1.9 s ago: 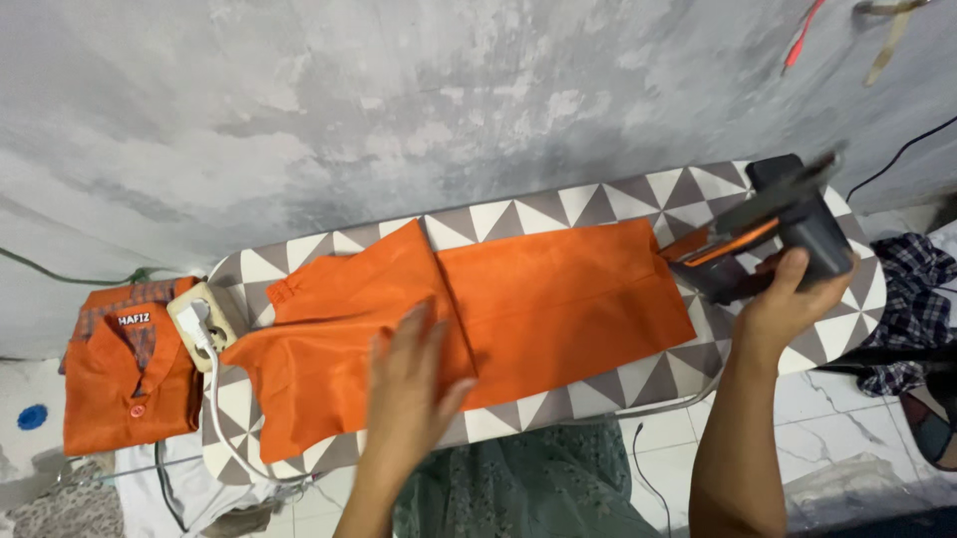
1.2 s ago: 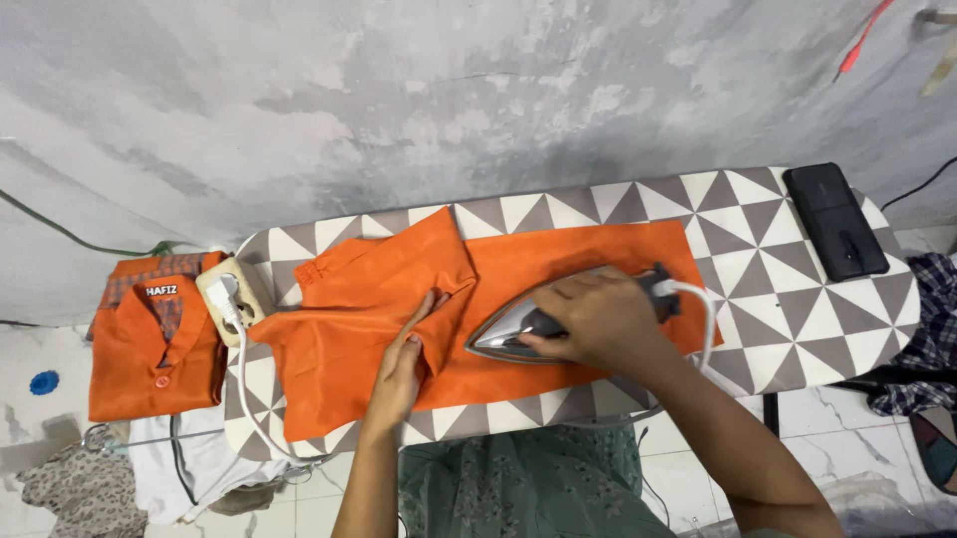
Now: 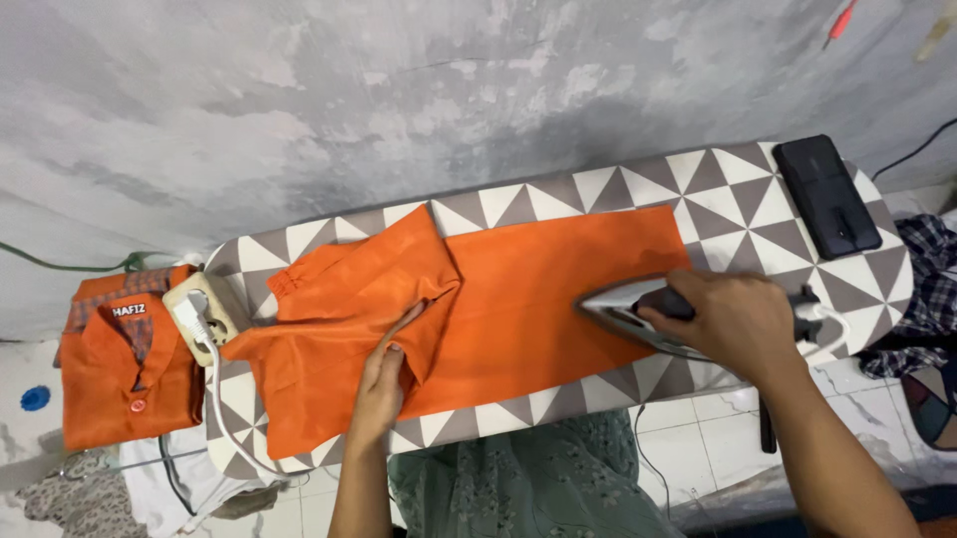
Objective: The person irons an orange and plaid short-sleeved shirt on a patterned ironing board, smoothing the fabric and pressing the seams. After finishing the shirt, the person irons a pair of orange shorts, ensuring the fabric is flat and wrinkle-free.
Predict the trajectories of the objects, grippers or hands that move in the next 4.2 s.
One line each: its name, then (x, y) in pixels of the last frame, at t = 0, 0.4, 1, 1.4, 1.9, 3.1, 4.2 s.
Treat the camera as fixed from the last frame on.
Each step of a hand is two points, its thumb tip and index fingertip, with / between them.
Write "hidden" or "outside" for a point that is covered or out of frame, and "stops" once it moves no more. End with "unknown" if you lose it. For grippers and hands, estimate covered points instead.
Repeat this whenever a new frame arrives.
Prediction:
gray and black clothes iron: (688, 315) (623, 322) (632, 328) (702, 319) (538, 339) (622, 353) (563, 299)
left hand: (398, 344)/(420, 312) (399, 339)/(421, 306) (383, 339)/(405, 319) (385, 340)/(409, 314) stops
right hand: (642, 314)/(686, 304) (575, 345)/(613, 318) (585, 340)/(628, 324) (663, 305)/(706, 296) (496, 367)/(517, 326) (582, 379)/(611, 354) (517, 303)/(548, 272)

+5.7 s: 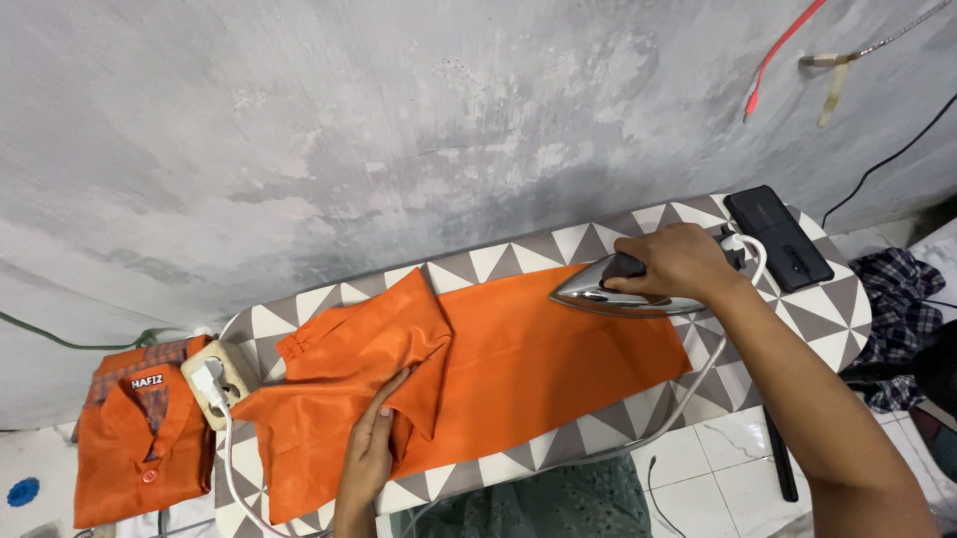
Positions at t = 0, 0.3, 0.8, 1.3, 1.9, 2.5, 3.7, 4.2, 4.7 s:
gray and black clothes iron: (640, 279) (607, 292) (562, 306) (536, 297) (522, 286) (576, 278) (645, 284) (572, 339) (482, 372)
orange shorts: (455, 377) (450, 379) (451, 382) (447, 381) (447, 383) (446, 382) (447, 379) (440, 382) (423, 401)
left hand: (386, 404)/(405, 378) (383, 404)/(404, 380) (384, 407)/(404, 380) (381, 406)/(402, 379) (379, 408)/(399, 381) (376, 409)/(398, 381) (376, 404)/(397, 377) (365, 406)/(389, 376) (318, 417)/(339, 379)
right hand: (609, 290)/(631, 263) (581, 314)/(596, 283) (535, 326)/(550, 292) (499, 317)/(518, 283) (484, 301)/(505, 272) (530, 266)/(557, 242) (606, 256)/(642, 246) (532, 358)/(551, 318) (441, 400)/(461, 364)

